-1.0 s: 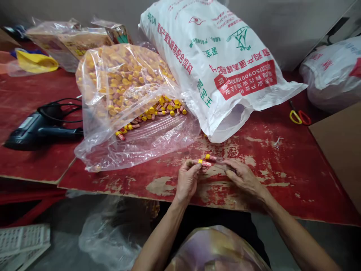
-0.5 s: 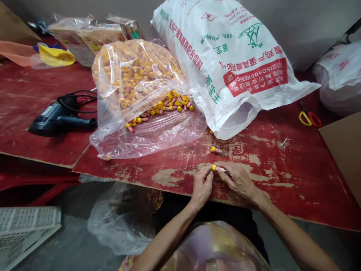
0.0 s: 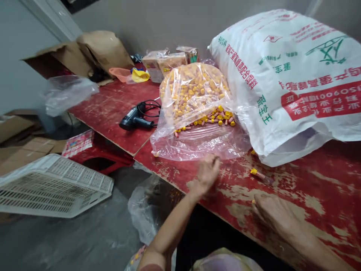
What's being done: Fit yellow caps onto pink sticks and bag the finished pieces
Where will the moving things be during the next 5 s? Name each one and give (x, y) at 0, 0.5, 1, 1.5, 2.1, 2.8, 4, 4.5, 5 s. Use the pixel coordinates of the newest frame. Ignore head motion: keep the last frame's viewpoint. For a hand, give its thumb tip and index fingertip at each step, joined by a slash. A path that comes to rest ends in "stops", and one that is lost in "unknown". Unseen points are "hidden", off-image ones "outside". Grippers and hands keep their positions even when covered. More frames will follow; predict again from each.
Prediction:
pink stick with yellow cap: (255, 203) (239, 182) (246, 170) stops
pink stick with yellow cap: hidden hidden (239, 163) (275, 189) (278, 206) (269, 212) (258, 185) stops
clear plastic tube: hidden hidden hidden (280, 187) (284, 202) hidden hidden hidden hidden
left hand: (217, 160)/(221, 161) (189, 128)/(189, 129) (226, 169)/(224, 163) (254, 189)/(247, 182) (256, 198)/(250, 191) (260, 210)/(270, 207) unknown
right hand: (258, 205)/(261, 211) (248, 187)/(244, 177) (272, 142)/(270, 138) (285, 192)/(276, 186) (287, 205)/(286, 197) (268, 209)/(269, 214) (293, 138)/(289, 134) unknown

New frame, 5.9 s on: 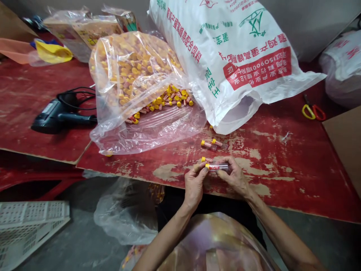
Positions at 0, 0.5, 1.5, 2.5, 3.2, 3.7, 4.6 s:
pink stick with yellow cap: (212, 166) (225, 169) (208, 156) stops
pink stick with yellow cap: hidden hidden hidden (202, 152) (218, 161) (217, 170) (225, 167)
clear plastic tube: (222, 167) (230, 170) hidden hidden hidden hidden hidden
clear plastic tube: hidden hidden hidden hidden (237, 152) (225, 172) hidden
left hand: (208, 168)/(207, 163) (216, 174)/(220, 166) (176, 110)/(178, 110) (199, 157)/(197, 155) (215, 164)/(212, 160) (213, 171)/(214, 165) (174, 128)/(178, 127)
right hand: (218, 171)/(219, 165) (226, 172)/(224, 169) (218, 156)/(216, 146) (232, 101)/(235, 98) (237, 155)/(238, 148) (221, 173)/(218, 168) (227, 167)/(229, 170)

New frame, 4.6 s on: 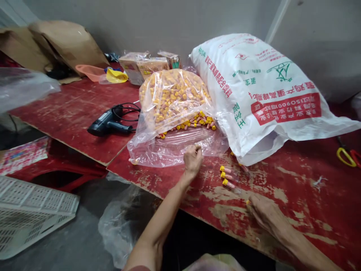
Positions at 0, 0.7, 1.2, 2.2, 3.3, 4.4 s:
pink stick with yellow cap: (248, 202) (246, 177) stops
pink stick with yellow cap: hidden hidden (213, 172) (248, 206) (251, 210) (248, 184)
left hand: (198, 149)/(202, 149) (187, 119)/(187, 118) (209, 175)/(206, 172) (243, 202)/(238, 199) (187, 141)/(187, 140) (216, 198)/(211, 194)
right hand: (249, 202)/(251, 207) (266, 147)/(262, 144) (260, 133)/(263, 132) (251, 209)/(251, 202) (254, 210)/(255, 215) unknown

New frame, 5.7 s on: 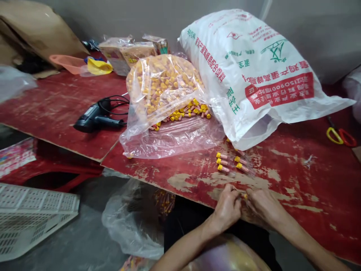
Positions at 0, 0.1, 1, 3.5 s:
pink stick with yellow cap: (245, 196) (244, 195) (240, 158) (234, 164)
left hand: (237, 200)/(246, 204) (234, 197)/(243, 200) (191, 114)/(193, 115) (223, 190)/(228, 186)
right hand: (251, 198)/(250, 201) (249, 198)/(248, 201) (256, 162)/(249, 156) (215, 204)/(213, 196)

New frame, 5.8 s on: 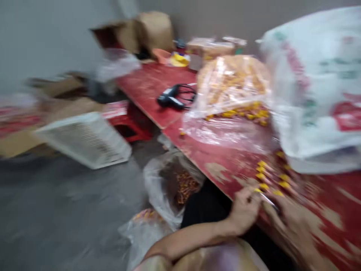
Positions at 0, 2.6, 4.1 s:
left hand: (264, 196)/(272, 196) (256, 195)/(255, 194) (251, 191)/(258, 187)

